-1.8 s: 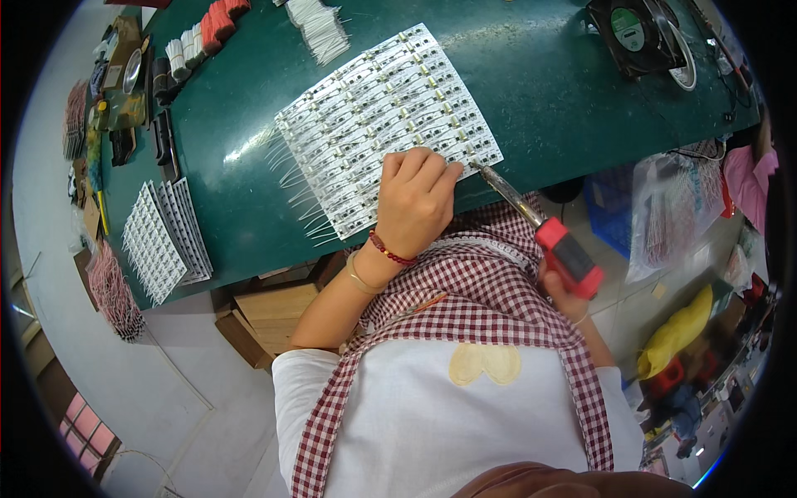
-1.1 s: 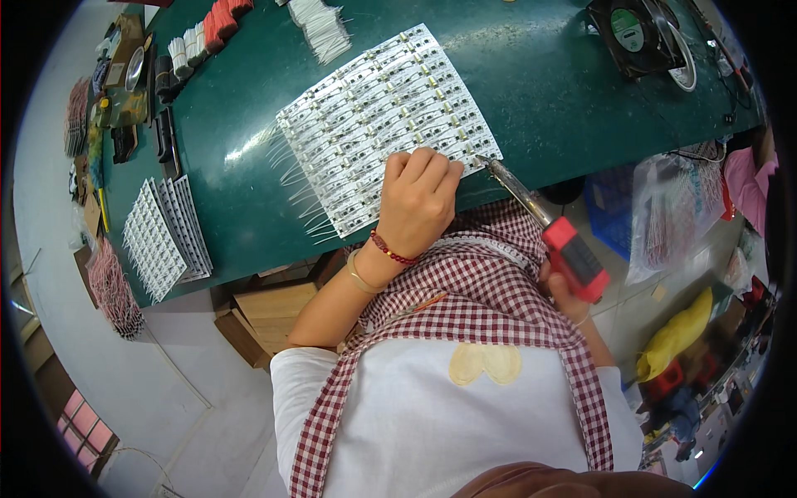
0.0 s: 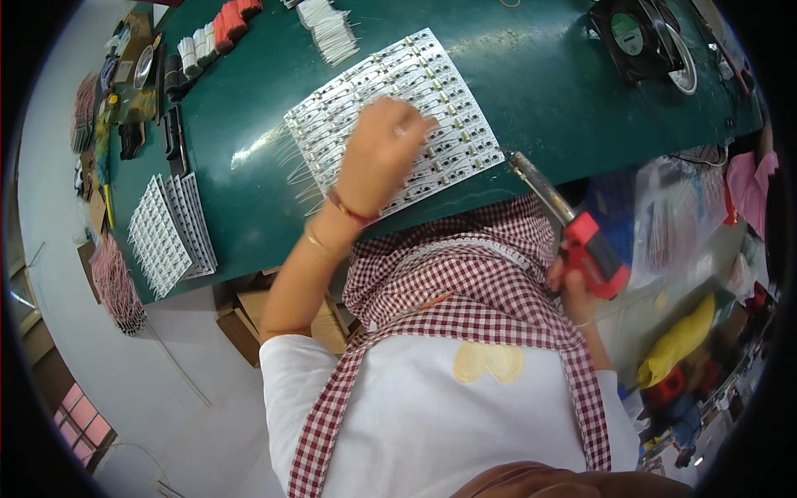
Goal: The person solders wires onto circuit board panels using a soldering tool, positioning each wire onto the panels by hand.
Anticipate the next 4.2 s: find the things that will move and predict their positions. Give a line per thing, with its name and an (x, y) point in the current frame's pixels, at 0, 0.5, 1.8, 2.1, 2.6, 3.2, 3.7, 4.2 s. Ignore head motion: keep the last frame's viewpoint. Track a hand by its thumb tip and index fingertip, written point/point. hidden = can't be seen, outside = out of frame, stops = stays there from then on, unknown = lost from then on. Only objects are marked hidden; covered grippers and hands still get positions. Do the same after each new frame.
red soldering gun: (584, 238) (564, 245) (594, 226) (609, 217) (624, 187) (591, 166) (568, 168) (616, 170)
white circuit board panel: (396, 126) (396, 126) (390, 128) (392, 165) (303, 211) (151, 244) (158, 226) (158, 226)
left hand: (413, 132)/(427, 123) (448, 191)/(465, 177) (429, 199)/(423, 174) (423, 238)/(418, 214) (244, 238)/(237, 246) (167, 272)/(161, 263) (176, 274)/(169, 261) outside
right hand: (569, 272)/(557, 261) (543, 279)/(543, 275) (579, 263)/(568, 234) (594, 257)/(583, 221) (611, 221)/(596, 186) (584, 206)/(567, 170) (562, 208)/(545, 174) (606, 211)/(589, 174)

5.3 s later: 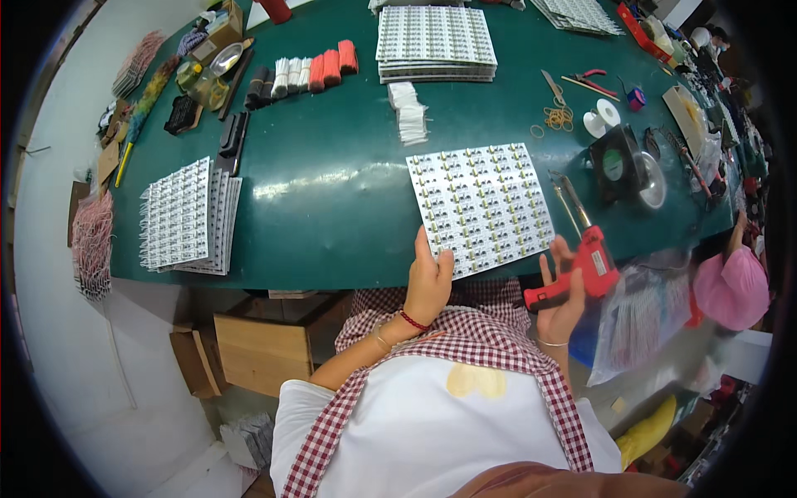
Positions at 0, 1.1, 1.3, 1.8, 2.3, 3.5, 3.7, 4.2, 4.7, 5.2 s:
red soldering gun: (592, 251) (588, 250) (577, 248) (572, 236) (510, 223) (531, 229) (535, 229) (533, 229) (543, 237) (558, 243)
small bunch of white wires: hidden hidden hidden (413, 144) (476, 254) (486, 264) (489, 265) (491, 266) (497, 268) (522, 263)
left hand: (446, 245)/(428, 217) (414, 141)/(417, 136) (401, 136)/(405, 131) (406, 138)/(411, 148) (467, 256)/(468, 260) (478, 265)/(493, 253) (483, 263)/(500, 250) (479, 271)/(492, 262) (488, 269)/(498, 262) (515, 264)/(520, 259)
right hand: (580, 269)/(574, 245) (572, 271)/(563, 253) (566, 267)/(565, 240) (551, 258)/(540, 245) (484, 255)/(489, 246) (498, 264)/(510, 242) (498, 266)/(513, 243) (502, 267)/(514, 243) (511, 267)/(522, 245) (527, 270)/(530, 264)

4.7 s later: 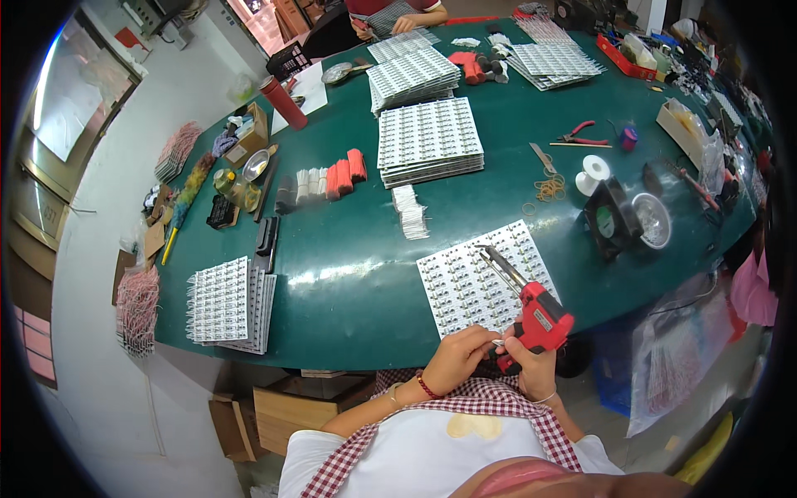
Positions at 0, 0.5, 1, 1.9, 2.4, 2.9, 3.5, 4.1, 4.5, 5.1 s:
red soldering gun: (537, 308) (556, 309) (568, 309) (587, 308) (567, 309) (537, 312) (475, 319) (452, 320) (481, 316) (520, 314)
small bunch of white wires: (496, 342) (521, 335) (536, 333) (556, 330) (534, 334) (500, 339) (456, 345) (441, 346) (459, 343) (487, 343)
left hand: (489, 344)/(497, 337) (514, 336)/(519, 331) (531, 335)/(535, 330) (550, 332)/(553, 326) (526, 338)/(531, 331) (492, 345)/(496, 338) (454, 347)/(456, 341) (439, 343)/(440, 341) (453, 343)/(460, 338) (475, 344)/(481, 333)
right hand: (508, 341)/(519, 318) (526, 340)/(529, 334) (539, 340)/(550, 330) (558, 335)/(570, 326) (536, 339)/(549, 331) (501, 348)/(515, 335) (462, 354)/(482, 328) (447, 353)/(461, 325) (465, 350)/(475, 325) (492, 343)/(498, 333)

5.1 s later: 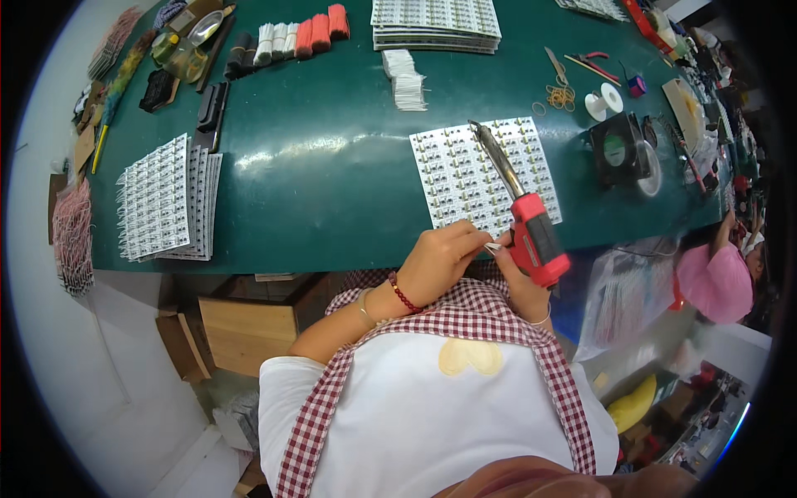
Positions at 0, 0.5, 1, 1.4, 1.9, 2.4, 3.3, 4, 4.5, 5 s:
red soldering gun: (530, 222) (522, 187) (488, 183) (491, 181) (492, 189) (496, 192) (494, 203) (499, 211) (498, 215) (506, 216)
small bunch of white wires: (491, 248) (400, 154) (408, 152) (409, 152) (410, 153) (411, 156) (414, 160) (415, 162) (415, 163) (413, 169)
left hand: (476, 247)/(487, 236) (385, 160)/(396, 150) (392, 156)/(406, 146) (393, 156)/(406, 146) (393, 158)/(406, 148) (395, 161)/(407, 151) (398, 165)/(411, 153) stops
right hand: (496, 249)/(503, 238) (506, 226)/(506, 219) (475, 216)/(481, 217) (485, 210)/(483, 225) (487, 215)/(483, 235) (485, 224)/(484, 234) (486, 230)/(482, 247) (485, 243)/(486, 249) (482, 246)/(483, 252) (492, 244)/(488, 257)

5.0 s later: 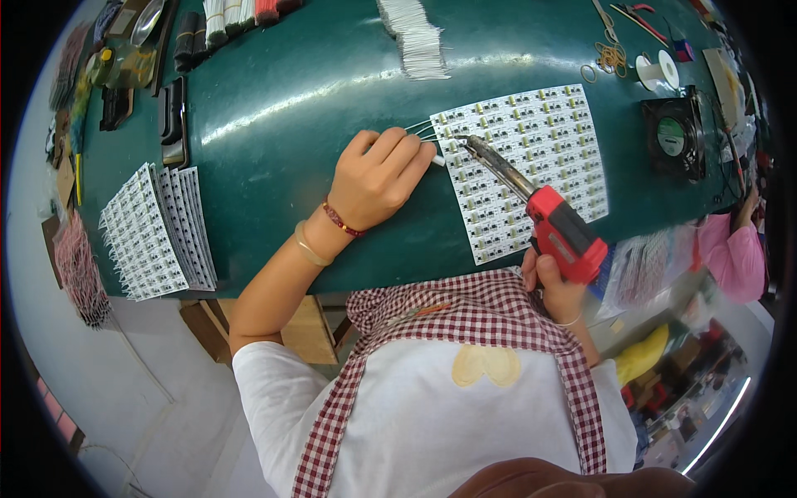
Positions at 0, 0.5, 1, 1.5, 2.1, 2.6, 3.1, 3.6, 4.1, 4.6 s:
red soldering gun: (552, 217) (540, 216) (541, 220) (554, 220) (541, 225) (544, 227) (552, 231) (544, 234) (542, 236) (547, 240)
small bunch of white wires: (437, 159) (440, 154) (438, 155) (439, 156) (440, 161) (442, 161) (442, 162) (444, 170) stops
left hand: (416, 157)/(428, 145) (418, 169)/(434, 150) (422, 166)/(434, 147) (423, 165)/(434, 149) (422, 169)/(434, 155) (424, 170)/(435, 155) (426, 168)/(435, 156) (424, 181)/(439, 163) (430, 179)/(440, 162) (426, 183)/(441, 169)
right hand: (535, 253)/(529, 263) (524, 255)/(524, 262) (521, 258)/(522, 261) (532, 263)/(526, 263) (526, 261)/(523, 268) (526, 263)/(523, 267) (535, 265)/(527, 271) (532, 268)/(526, 278) (527, 269)/(523, 278) (534, 278)/(523, 276)

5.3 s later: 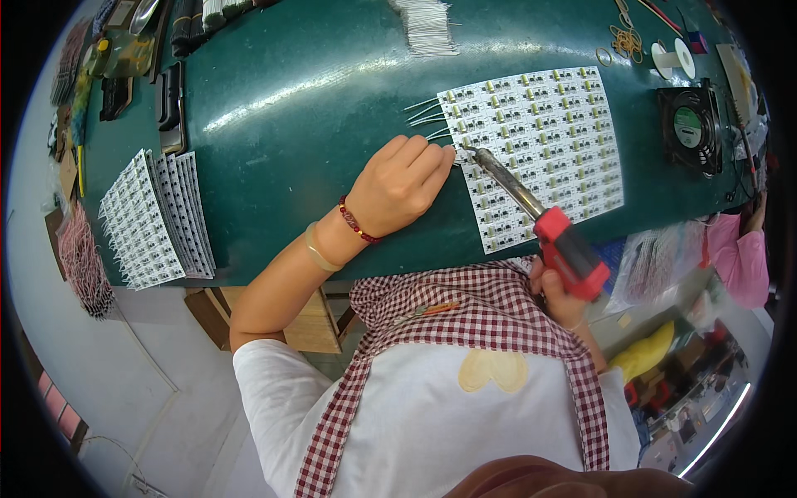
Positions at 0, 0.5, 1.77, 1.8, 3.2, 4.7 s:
red soldering gun: (558, 234) (571, 244) (579, 238) (580, 236) (598, 223) (553, 232)
small bunch of white wires: (456, 158) (456, 176) (526, 258) (526, 258) (530, 252) (458, 165)
left hand: (438, 165)/(448, 151) (431, 179)/(447, 168) (514, 263)/(518, 256) (514, 263)/(517, 256) (510, 247)/(517, 240) (437, 177)/(447, 161)
right hand: (536, 272)/(535, 265) (553, 280)/(542, 277) (525, 264)/(540, 251) (526, 263)/(540, 251) (544, 258)/(565, 222) (533, 267)/(539, 258)

